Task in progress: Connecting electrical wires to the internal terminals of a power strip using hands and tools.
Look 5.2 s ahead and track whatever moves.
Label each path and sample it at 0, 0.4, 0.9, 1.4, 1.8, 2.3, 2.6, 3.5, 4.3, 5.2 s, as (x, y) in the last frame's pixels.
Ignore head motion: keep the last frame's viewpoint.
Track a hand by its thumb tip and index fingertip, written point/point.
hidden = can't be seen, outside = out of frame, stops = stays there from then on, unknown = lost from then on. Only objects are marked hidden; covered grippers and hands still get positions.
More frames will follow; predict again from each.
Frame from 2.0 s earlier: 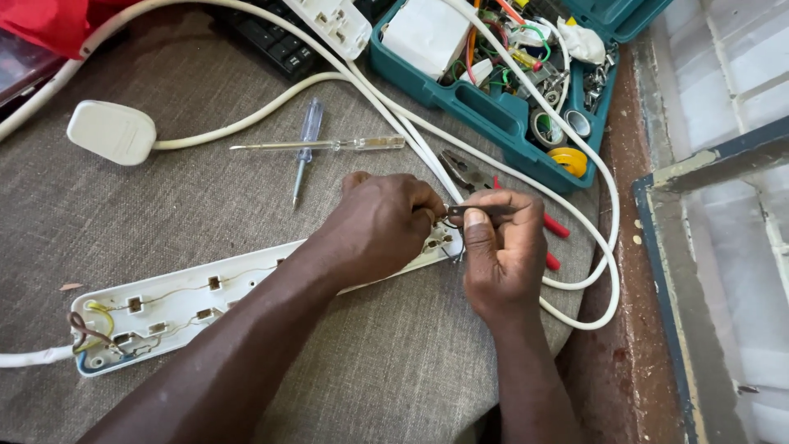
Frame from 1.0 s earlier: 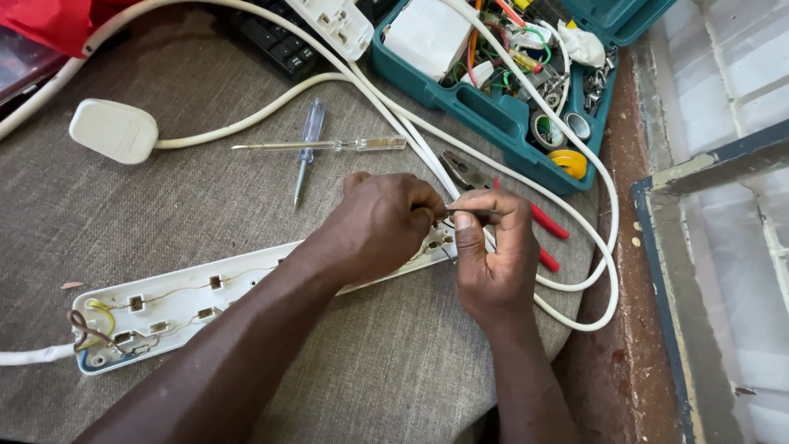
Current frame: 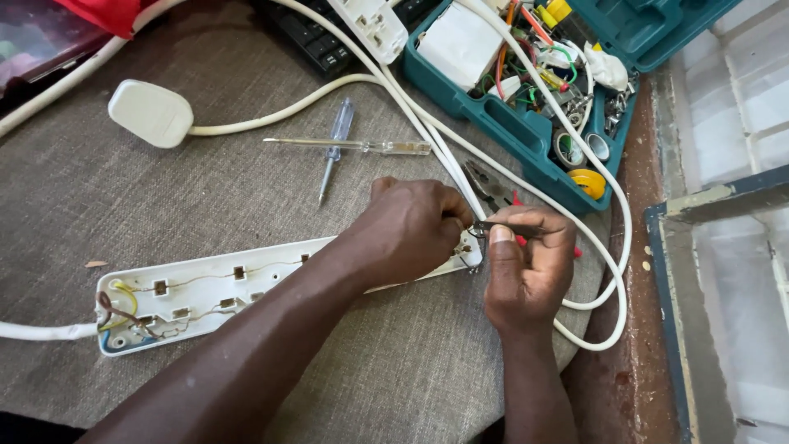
small dark metal blade: (505, 227) (502, 228) (505, 223) (514, 230) (502, 232) (501, 235) (500, 235) (541, 234) (507, 245) (544, 230)
right hand: (501, 230)/(515, 223) (489, 228)/(500, 224) (505, 223)/(517, 212) (500, 231)/(524, 226) (487, 229)/(512, 231) (483, 225)/(503, 230) (484, 224)/(503, 232) (528, 239)/(525, 228) (482, 226)/(472, 223) (535, 233)/(531, 220)

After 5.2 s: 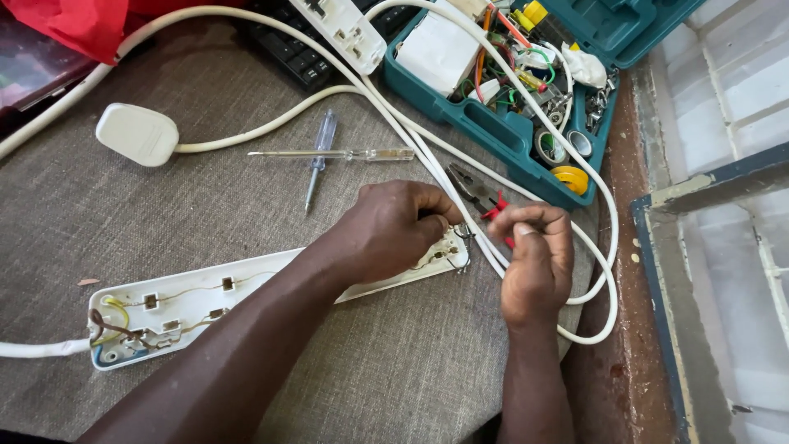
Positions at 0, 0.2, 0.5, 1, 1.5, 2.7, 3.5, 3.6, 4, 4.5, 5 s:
small dark metal blade: (528, 227) (533, 224) (492, 220) (487, 222) (481, 226) (485, 232) (486, 236) (485, 235) (484, 235) stops
left hand: (441, 219)/(459, 224) (440, 218)/(456, 223) (439, 220)/(455, 226) (436, 224)/(453, 233) (433, 218)/(452, 228) (433, 225)/(448, 233) (432, 224)/(447, 238) (432, 223)/(447, 239) (435, 225)/(449, 237) (435, 228)/(452, 246) (437, 226)/(451, 244)
right hand: (519, 230)/(514, 218) (520, 221)/(521, 207) (499, 221)/(508, 207) (490, 220)/(500, 210) (470, 216)/(477, 205) (466, 224)/(473, 223) (469, 225)/(472, 229) (465, 224)/(470, 229) (463, 226)/(468, 228) (465, 230)/(469, 233) (466, 229)/(467, 235)

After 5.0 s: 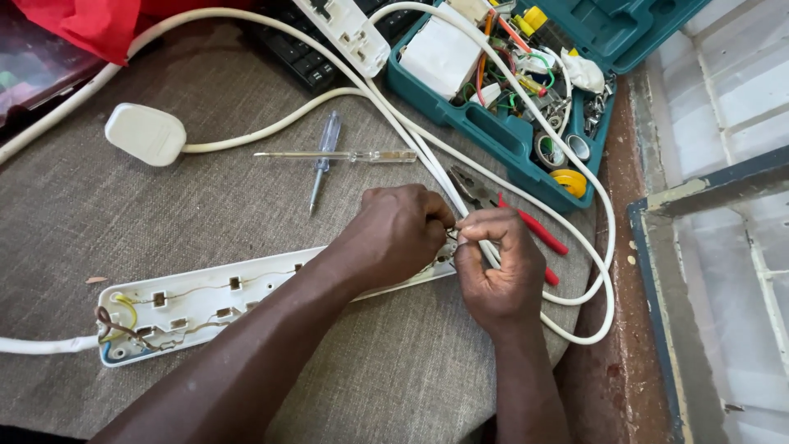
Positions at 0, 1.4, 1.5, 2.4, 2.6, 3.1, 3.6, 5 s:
small dark metal blade: (486, 241) (487, 250) (484, 251) (497, 248) (511, 244) (509, 255) (512, 252) (494, 231)
left hand: (439, 225)/(452, 243) (435, 222)/(459, 225) (435, 220)/(457, 224) (436, 232)/(454, 237) (441, 225)/(456, 230) (436, 229)/(451, 226) (435, 232)/(452, 227) (431, 224)/(447, 230)
right hand: (467, 229)/(468, 235) (454, 240)/(456, 226) (450, 242)/(448, 237) (467, 239)/(459, 236) (483, 230)/(472, 221) (486, 257)/(469, 235) (486, 238)/(474, 225) (496, 241)/(516, 191)

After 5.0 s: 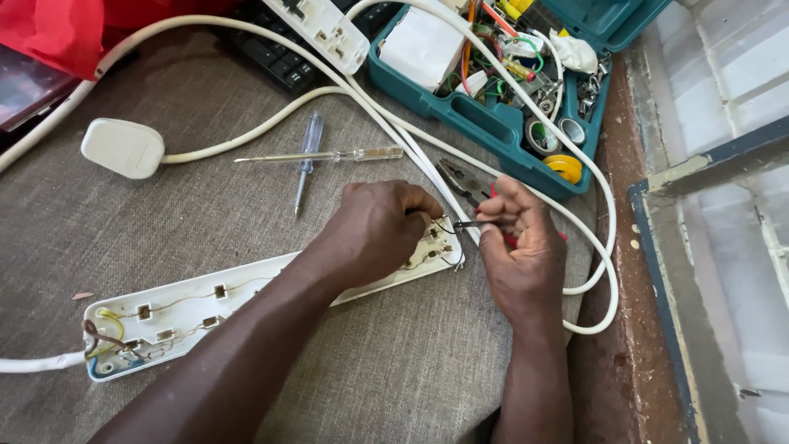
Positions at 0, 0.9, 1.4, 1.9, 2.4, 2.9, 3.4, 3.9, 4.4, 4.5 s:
small dark metal blade: (486, 223) (484, 216) (472, 226) (472, 232) (472, 224) (472, 224) (475, 228) stops
left hand: (419, 220)/(437, 225) (418, 218)/(435, 231) (418, 219)/(437, 232) (416, 220)/(434, 234) (419, 225)/(437, 239) (421, 219)/(438, 232) (424, 222)/(439, 233) (421, 223)/(437, 236) (424, 226)/(437, 242) (424, 227)/(437, 243)
right hand: (489, 233)/(505, 180) (468, 217)/(479, 207) (464, 217)/(476, 216) (455, 217)/(465, 219) (455, 217)/(460, 212) (457, 219)/(460, 216) (455, 221)/(460, 221) stops

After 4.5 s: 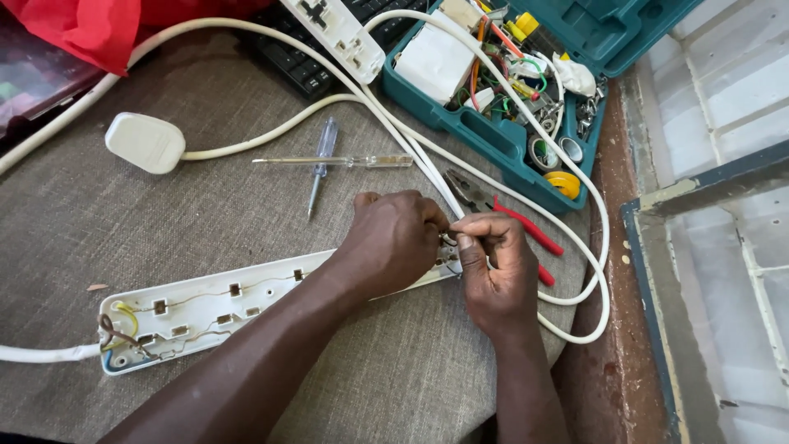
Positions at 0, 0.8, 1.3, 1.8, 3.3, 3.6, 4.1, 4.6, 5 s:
small dark metal blade: (481, 241) (482, 240) (481, 240) (479, 239) (482, 245) (499, 245) (529, 237) (504, 230) (487, 232)
thin black wire: (448, 238) (448, 236) (446, 238) (445, 238) (446, 240) (454, 242) (464, 241) (459, 240) (454, 240)
left hand: (432, 234)/(443, 250) (430, 236)/(442, 246) (430, 236)/(444, 250) (430, 235)/(446, 245) (439, 235)/(454, 245) (434, 234)/(450, 244) (435, 234)/(450, 239) stops
right hand: (466, 232)/(470, 233) (467, 231)/(470, 229) (464, 232)/(467, 231) (465, 232)/(467, 232) (465, 234)/(463, 236) (478, 240)/(481, 237) (514, 241)/(526, 217) (498, 229)/(503, 220) (469, 231)/(476, 219)

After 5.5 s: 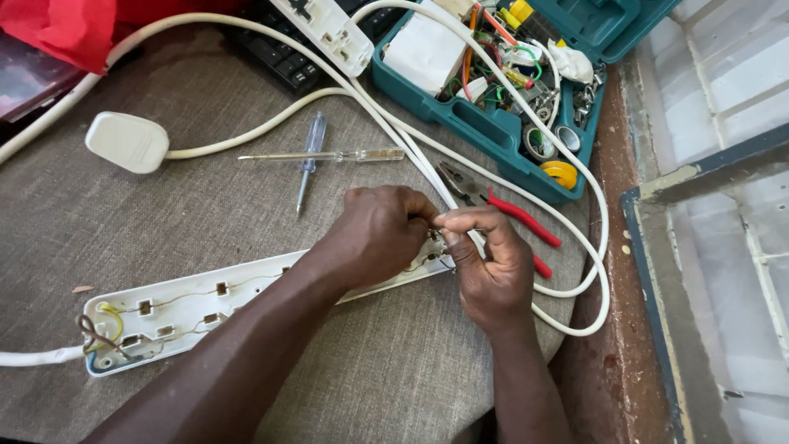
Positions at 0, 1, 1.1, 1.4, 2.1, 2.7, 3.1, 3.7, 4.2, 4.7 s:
small dark metal blade: (469, 232) (471, 232) (479, 233) (480, 223) (473, 231) (480, 232) (502, 218) (506, 252) (488, 262) (483, 261)
left hand: (421, 228)/(441, 235) (422, 232)/(442, 244) (426, 225)/(446, 233) (423, 228)/(440, 237) (422, 231)/(439, 242) (422, 230)/(442, 239) (426, 225)/(443, 231) (427, 225)/(443, 229) (427, 227)/(442, 228) (430, 239)/(433, 255)
right hand: (450, 227)/(449, 226) (453, 223)/(453, 227) (461, 222)/(459, 224) (476, 222)/(480, 222) (455, 224)/(457, 225) (460, 229)/(461, 230) (504, 218)/(514, 203) (516, 223)/(513, 205) (452, 250)/(457, 246) (457, 246)/(458, 238)

